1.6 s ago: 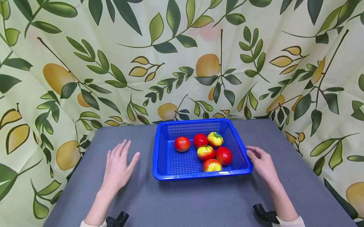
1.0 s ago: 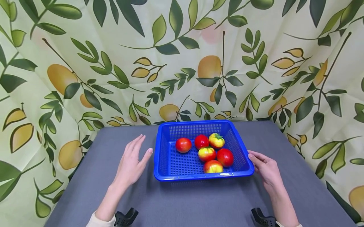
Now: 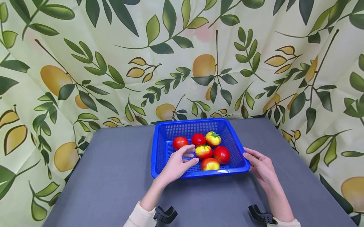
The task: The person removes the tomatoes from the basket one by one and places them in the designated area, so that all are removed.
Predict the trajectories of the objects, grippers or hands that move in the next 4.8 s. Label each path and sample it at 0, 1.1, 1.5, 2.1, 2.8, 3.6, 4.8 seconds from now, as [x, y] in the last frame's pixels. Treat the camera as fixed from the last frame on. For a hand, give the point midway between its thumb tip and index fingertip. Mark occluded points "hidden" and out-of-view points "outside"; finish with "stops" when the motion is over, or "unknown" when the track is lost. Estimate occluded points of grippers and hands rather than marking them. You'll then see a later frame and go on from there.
yellow-red tomato with green stem: [210, 165] [213, 164] [214, 164] [216, 162] [218, 160] [217, 160] [149, 139]
left hand: [198, 154] [216, 165] [217, 165] [220, 162] [221, 160] [220, 159] [146, 143]

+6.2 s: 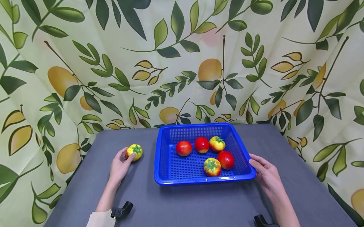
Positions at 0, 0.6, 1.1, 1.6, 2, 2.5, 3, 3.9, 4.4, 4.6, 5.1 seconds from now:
yellow-red tomato with green stem: [134, 152] [129, 152] [128, 151] stops
left hand: [131, 151] [125, 151] [124, 153] [123, 153] [123, 153] [123, 153] [121, 152] [123, 154] [123, 155] [121, 154] [124, 145]

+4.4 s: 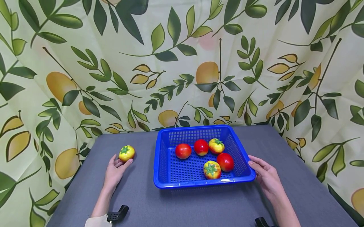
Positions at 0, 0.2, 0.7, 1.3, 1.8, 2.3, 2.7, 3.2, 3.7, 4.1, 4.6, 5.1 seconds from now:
left hand: [122, 159] [121, 158] [123, 149] [191, 158] [208, 160] [213, 166] [215, 170] stops

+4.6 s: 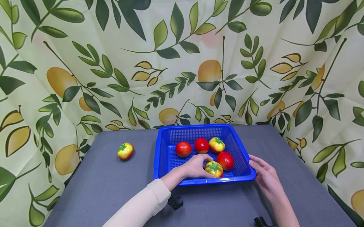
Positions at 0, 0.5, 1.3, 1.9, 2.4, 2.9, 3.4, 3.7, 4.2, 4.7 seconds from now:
yellow-red tomato with green stem: [214, 170] [213, 170] [214, 170] [214, 170] [214, 170] [215, 169] [218, 168] [219, 167] stops
left hand: [217, 171] [217, 171] [217, 171] [217, 171] [218, 171] [219, 170] [221, 168] [222, 167] stops

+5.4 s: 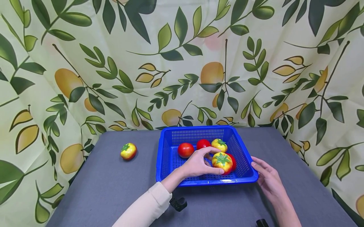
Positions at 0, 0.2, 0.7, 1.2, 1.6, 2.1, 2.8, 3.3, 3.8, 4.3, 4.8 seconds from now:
yellow-red tomato with green stem: [222, 163] [221, 162] [212, 159] [194, 154] [178, 152] [151, 146] [107, 141] [109, 150] [114, 154] [118, 153] [118, 152]
left hand: [224, 162] [223, 160] [215, 158] [197, 153] [177, 152] [149, 146] [103, 141] [105, 150] [111, 154] [114, 154] [115, 153]

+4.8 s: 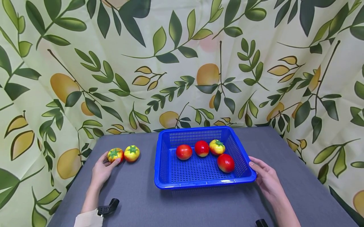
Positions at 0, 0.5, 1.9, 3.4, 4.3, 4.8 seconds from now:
left hand: [112, 157] [112, 157] [109, 152] [127, 145] [186, 157] [217, 163]

